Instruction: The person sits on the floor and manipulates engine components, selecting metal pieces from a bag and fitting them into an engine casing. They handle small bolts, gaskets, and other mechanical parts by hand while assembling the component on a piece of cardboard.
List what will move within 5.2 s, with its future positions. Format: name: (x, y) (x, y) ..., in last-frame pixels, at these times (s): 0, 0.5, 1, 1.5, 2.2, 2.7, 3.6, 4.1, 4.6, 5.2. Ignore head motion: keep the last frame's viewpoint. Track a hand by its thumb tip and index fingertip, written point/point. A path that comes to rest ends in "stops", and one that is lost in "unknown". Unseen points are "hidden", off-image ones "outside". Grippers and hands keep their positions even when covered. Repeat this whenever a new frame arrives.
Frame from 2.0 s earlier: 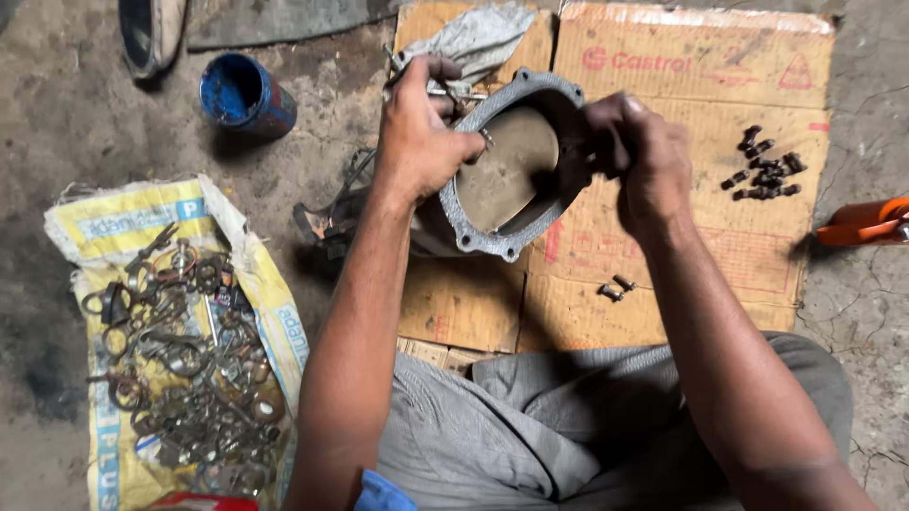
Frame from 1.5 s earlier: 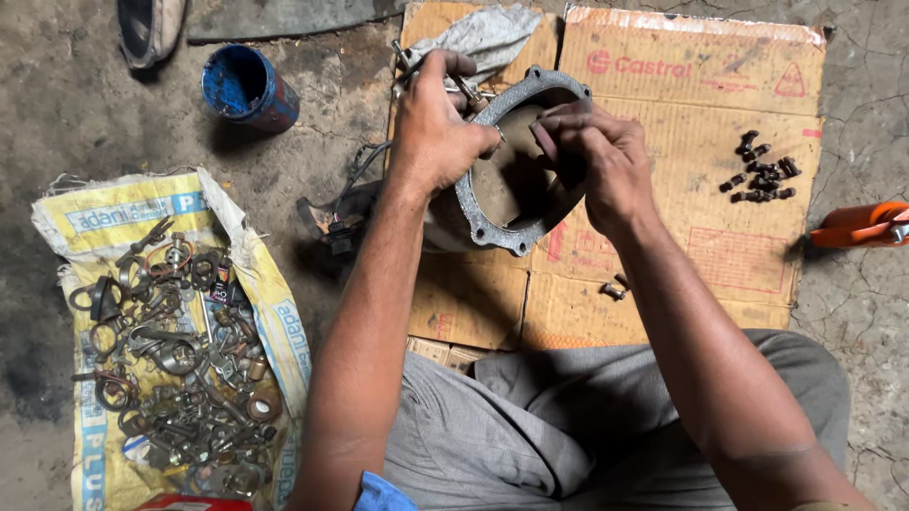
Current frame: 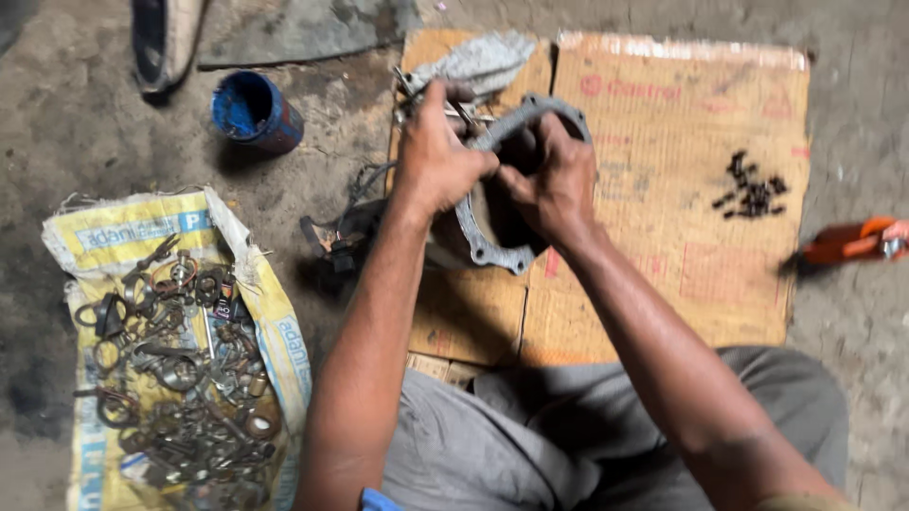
folded dark brown sandpaper: (523, 149) (521, 150) (528, 154) (529, 152) (537, 144) (527, 153) (564, 150) (540, 133) (532, 137) (529, 140)
right hand: (494, 160)/(529, 134) (496, 161)/(527, 133) (495, 160)/(526, 129) (498, 167)/(523, 140) (499, 161)/(515, 138) (504, 166)/(527, 142) (532, 142)/(558, 145) (494, 152)/(514, 143) (489, 151)/(521, 134) (501, 157)/(520, 145)

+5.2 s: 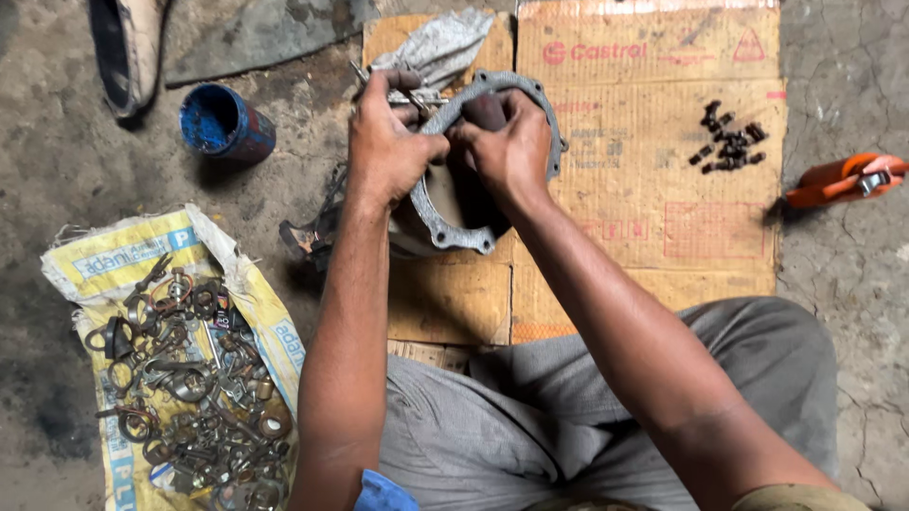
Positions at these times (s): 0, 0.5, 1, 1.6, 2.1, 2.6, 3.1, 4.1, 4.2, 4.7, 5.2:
oval metal engine casing: (463, 170) (487, 184) (505, 196) (547, 190) (546, 225) (546, 225) (546, 225) (546, 225) (546, 225) (512, 262) (496, 254)
folded dark brown sandpaper: (484, 112) (533, 118) (599, 194) (668, 275) stops
folded blue-gray sandpaper: hidden outside outside outside outside outside outside (800, 282) (858, 246) (733, 268) (619, 292)
left hand: (436, 147)/(408, 81) (477, 158)/(432, 103) (511, 206)/(470, 160) (558, 248)/(537, 186) (279, 345)/(222, 322) outside outside (611, 422)/(585, 394) (629, 393)/(609, 343) (595, 361)/(610, 302) (559, 320)/(570, 261)
right hand: (462, 132)/(482, 117) (519, 127)/(533, 122) (558, 233)/(569, 226) (529, 273)/(538, 260) (465, 306)/(471, 287) (319, 240)/(319, 213) (240, 184)/(237, 152) (828, 302)/(845, 278) (881, 256)/(906, 224) (724, 253)/(726, 230) (611, 272)/(611, 254)

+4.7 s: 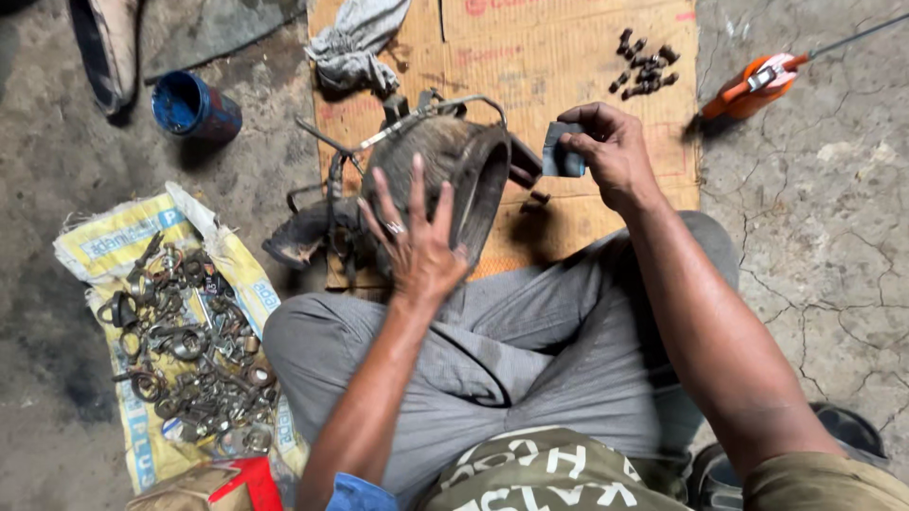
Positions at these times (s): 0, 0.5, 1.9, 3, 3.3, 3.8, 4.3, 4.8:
oval metal engine casing: (433, 192) (413, 183) (415, 175) (414, 174) (413, 173) (415, 164) (416, 155) (418, 142)
folded blue-gray sandpaper: (564, 149) (446, 176) (399, 150) (401, 138) (403, 129) (407, 113) hidden hidden
left hand: (462, 248)/(449, 186) (405, 204)/(402, 151) (383, 152)/(396, 98) (389, 145)/(401, 95) (384, 140)/(400, 92) (381, 129)/(397, 79) (381, 119)/(363, 61) (362, 98)/(354, 80)
right hand: (564, 140)/(562, 118) (455, 164)/(457, 150) (389, 171)/(403, 122) (402, 140)/(416, 125) (401, 127)/(418, 118) (403, 118)/(421, 105) (401, 108)/(416, 93) (386, 109)/(388, 91)

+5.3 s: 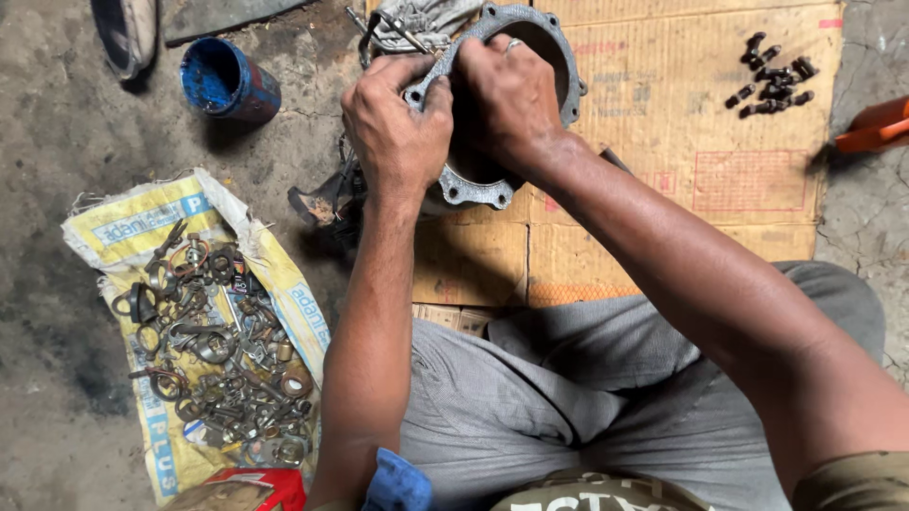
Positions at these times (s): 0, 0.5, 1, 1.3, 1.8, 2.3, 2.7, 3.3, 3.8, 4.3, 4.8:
right hand: (469, 89)/(478, 79) (475, 77)/(491, 53) (480, 67)/(499, 49) (479, 65)/(500, 51) (463, 72)/(490, 41) (470, 57)/(497, 33) (479, 56)/(497, 35) (476, 74)/(493, 52) (482, 61)/(498, 48) (477, 80)/(493, 56) (481, 57)/(502, 33)

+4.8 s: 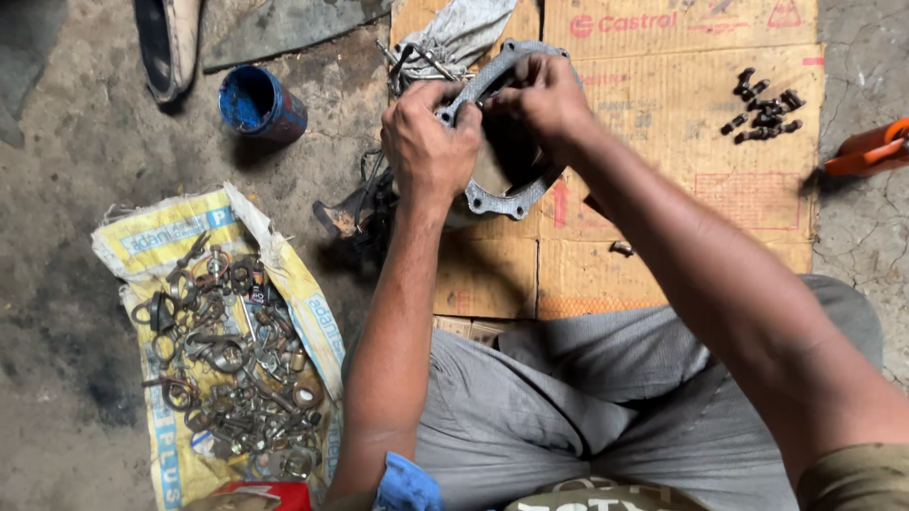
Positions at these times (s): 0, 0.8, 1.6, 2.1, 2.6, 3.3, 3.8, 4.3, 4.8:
oval metal engine casing: (489, 138) (493, 140) (488, 143) (496, 140) (511, 73) (522, 164) (490, 189) (493, 198) (534, 236)
folded blue-gray sandpaper: hidden hidden hidden (627, 119) (650, 164) (633, 143) (615, 160) stops
left hand: (465, 112)/(458, 95) (468, 110)/(460, 93) (468, 112)/(458, 96) (461, 129)/(452, 111) (475, 115)/(468, 93) (494, 187)/(483, 162) (495, 215)/(487, 181) (564, 232)/(564, 200) (497, 293)/(484, 264)
right hand: (495, 99)/(514, 80) (495, 111)/(523, 99) (520, 89)/(528, 83) (621, 136)/(645, 113) (646, 177)/(645, 163) (632, 146)/(634, 129) (616, 199)/(636, 144) (605, 193)/(612, 196) (638, 170)/(609, 189)

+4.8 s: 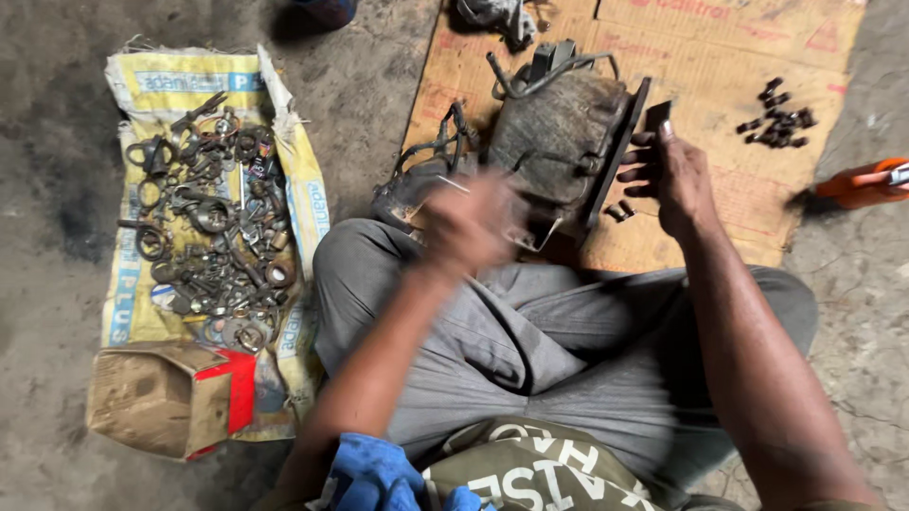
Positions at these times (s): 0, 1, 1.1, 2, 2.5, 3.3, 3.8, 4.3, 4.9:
oval metal engine casing: (561, 149) (561, 149) (561, 149) (561, 152) (553, 151) (565, 87) (528, 51) (526, 42) (519, 32)
folded blue-gray sandpaper: (658, 116) (658, 116) (658, 116) (658, 116) (658, 116) (647, 127) (642, 134) (656, 90) (644, 85)
left hand: (508, 209)/(502, 178) (430, 158)/(415, 114) (479, 192)/(475, 175) (520, 260)/(519, 203) (510, 263)/(511, 240) (470, 161)/(458, 119) (422, 83)/(426, 68) (421, 89)/(422, 67) (433, 74)/(433, 57)
right hand: (669, 124)/(635, 142) (772, 128)/(795, 108) (785, 134)/(794, 116) (750, 130)/(742, 138) (586, 250)/(581, 217) (667, 88)/(669, 73) (631, 134)/(645, 126) (683, 69)/(677, 59) (648, 77)/(659, 53)

